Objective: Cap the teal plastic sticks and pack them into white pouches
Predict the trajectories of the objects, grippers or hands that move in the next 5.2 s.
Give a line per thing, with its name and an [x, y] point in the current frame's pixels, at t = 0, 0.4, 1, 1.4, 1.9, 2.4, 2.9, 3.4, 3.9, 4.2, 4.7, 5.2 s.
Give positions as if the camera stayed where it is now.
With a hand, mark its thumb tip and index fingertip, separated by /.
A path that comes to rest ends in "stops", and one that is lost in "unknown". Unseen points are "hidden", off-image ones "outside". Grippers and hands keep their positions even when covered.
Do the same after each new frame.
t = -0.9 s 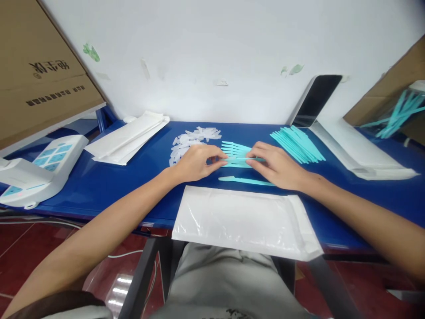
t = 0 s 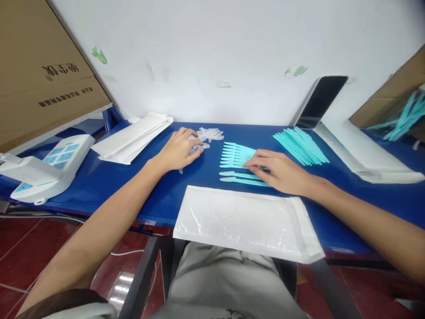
teal plastic stick: [245, 167] [245, 167] [249, 170] [251, 163] [248, 153] [248, 153] [247, 155] [247, 155] [246, 156] [246, 156] [246, 159] [248, 166]
clear plastic cap: hidden [204, 147] [213, 158] [215, 159] [219, 151] [221, 155] [221, 156] [221, 157] [222, 157] [223, 157] [228, 157] [229, 162]
left hand: [203, 151]/[203, 147] [202, 152]/[208, 149] [208, 156]/[210, 160] [213, 160]/[216, 158] [219, 153]/[216, 154] [221, 157]/[223, 156] [220, 158]/[223, 158] [222, 159]/[223, 158] [223, 159]/[222, 161] [222, 161]/[226, 161] [229, 159]/[232, 161] [195, 142]/[194, 146]
right hand: [252, 168]/[242, 169] [254, 167]/[249, 169] [253, 170]/[256, 172] [254, 166]/[260, 171] [258, 158]/[253, 158] [259, 155]/[255, 159] [259, 156]/[257, 160] [259, 157]/[256, 162] [257, 159]/[254, 162] [258, 157]/[253, 160] [249, 161]/[247, 167] [248, 168]/[237, 163]

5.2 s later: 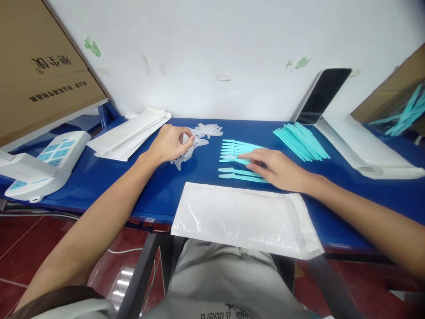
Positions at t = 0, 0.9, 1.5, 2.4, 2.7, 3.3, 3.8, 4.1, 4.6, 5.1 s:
teal plastic stick: [244, 162] [244, 162] [246, 158] [245, 148] [245, 150] [246, 156] [247, 166] stops
clear plastic cap: [228, 158] [225, 167] stops
clear plastic cap: hidden [210, 151] [210, 154] [222, 148] [223, 149] [227, 155] [227, 163] stops
clear plastic cap: hidden hidden hidden hidden hidden hidden hidden hidden [200, 142] [220, 149]
left hand: [193, 138]/[192, 142] [209, 153]/[211, 151] [210, 153]/[209, 155] [222, 153]/[223, 148] [222, 152]/[224, 150] [203, 136]/[207, 134] [198, 140]/[191, 150] [193, 139]/[194, 137] [198, 142]/[197, 139] [219, 149]/[220, 150]
right hand: [247, 164]/[236, 159] [251, 161]/[245, 161] [254, 158]/[257, 160] [255, 151]/[245, 149] [257, 150]/[248, 150] [252, 157]/[244, 156] [246, 165]/[237, 167] [252, 158]/[243, 158] [252, 158]/[254, 161] [255, 150]/[255, 153]

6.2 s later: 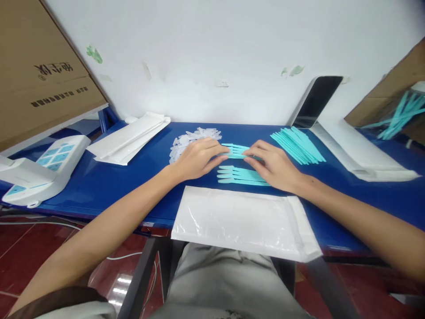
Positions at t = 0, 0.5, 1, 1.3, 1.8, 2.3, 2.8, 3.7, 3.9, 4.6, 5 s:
teal plastic stick: [243, 156] [246, 168] stops
teal plastic stick: hidden [242, 159] [242, 159] [245, 159] [250, 161] [248, 160] [245, 153] [246, 150] [246, 151] [252, 156] [246, 155]
clear plastic cap: [226, 155] [226, 165] stops
clear plastic cap: hidden hidden [203, 144] [211, 148] [211, 148] [208, 146] [211, 149] [226, 148] [228, 148] [234, 155] [226, 152]
left hand: [227, 159]/[229, 154] [197, 143]/[200, 141] [204, 146]/[201, 144] [210, 149]/[209, 148] [210, 148]/[209, 150] [209, 147]/[206, 149] [211, 150]/[207, 151] [227, 147]/[227, 148] [227, 148]/[228, 149] [243, 153]/[235, 158] [216, 140]/[222, 138]
right hand: [247, 158]/[240, 159] [248, 163]/[236, 162] [252, 160]/[242, 159] [251, 160]/[246, 162] [256, 160]/[252, 162] [255, 160]/[251, 161] [257, 154]/[256, 157] [256, 152]/[251, 156] [257, 151]/[251, 153] [255, 157]/[246, 157] [256, 155]/[251, 156]

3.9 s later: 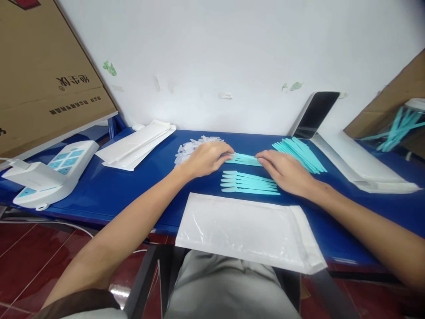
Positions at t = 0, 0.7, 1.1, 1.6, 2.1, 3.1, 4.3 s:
teal plastic stick: [250, 159] [255, 164] [249, 163] [250, 171] stops
clear plastic cap: [232, 157] [239, 164] [230, 160] [232, 167] stops
clear plastic cap: hidden hidden hidden [221, 151] [223, 155] [227, 156] [230, 155]
left hand: [231, 157]/[232, 157] [246, 162]/[239, 167] [220, 148]/[226, 146] [218, 151]/[227, 151] [221, 155]/[229, 156] [227, 159]/[228, 158] [229, 155]/[231, 156]
right hand: [260, 160]/[254, 161] [258, 165]/[249, 166] [259, 163]/[254, 165] [251, 168]/[247, 168] [258, 169]/[252, 172] [262, 159]/[255, 160] [256, 164]/[248, 158]

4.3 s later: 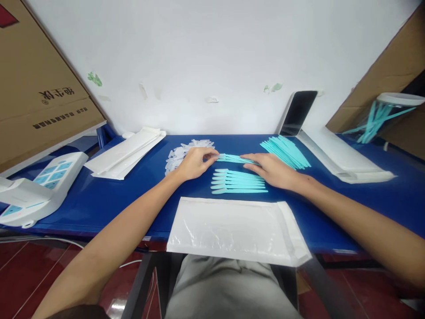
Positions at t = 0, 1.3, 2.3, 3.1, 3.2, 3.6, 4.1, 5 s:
teal plastic stick: [239, 159] [240, 160] [241, 170] stops
clear plastic cap: [219, 157] [221, 159] [223, 168] stops
clear plastic cap: hidden hidden [201, 160] [208, 160] [209, 160] [211, 151] [216, 156] [223, 155]
left hand: [218, 158]/[220, 158] [191, 144]/[191, 149] [202, 159]/[201, 160] [205, 161]/[212, 161] [205, 161]/[210, 162] [210, 155]/[212, 155] [216, 155]/[214, 155] [220, 155]/[226, 155]
right hand: [245, 165]/[238, 159] [247, 162]/[244, 163] [243, 165]/[244, 170] [248, 165]/[246, 166] [249, 165]/[246, 167] [249, 160]/[250, 163] [250, 157]/[243, 156] [246, 157]/[240, 159]

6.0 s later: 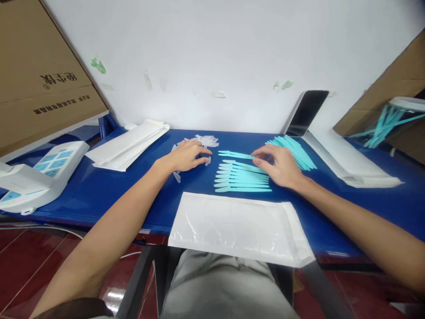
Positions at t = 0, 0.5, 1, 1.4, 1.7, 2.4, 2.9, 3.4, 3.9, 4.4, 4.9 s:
teal plastic stick: [240, 154] [240, 154] [240, 154] [240, 154] [240, 154] [240, 154] [240, 154] [240, 154] [240, 154] [243, 153] [250, 154]
clear plastic cap: [208, 161] [210, 160] [210, 158] [211, 148] [217, 149] [217, 152] [221, 153] [227, 152] [228, 158] stops
clear plastic cap: hidden hidden hidden hidden hidden hidden hidden hidden [199, 146] [207, 153] [208, 153]
left hand: [210, 159]/[212, 156] [208, 162]/[210, 158] [209, 159]/[206, 160] [211, 152]/[210, 149] [215, 153]/[217, 151] [216, 155]/[220, 153] [218, 155]/[222, 156] [229, 152]/[229, 157] [199, 147]/[201, 144] [210, 156]/[208, 160] [208, 156]/[209, 154]
right hand: [252, 159]/[250, 158] [254, 159]/[246, 163] [255, 160]/[253, 163] [257, 154]/[256, 157] [256, 153]/[250, 155] [256, 153]/[248, 153] [254, 156]/[247, 156] [250, 155]/[242, 155] [252, 159]/[242, 159] [252, 157]/[248, 163] [263, 156]/[253, 155]

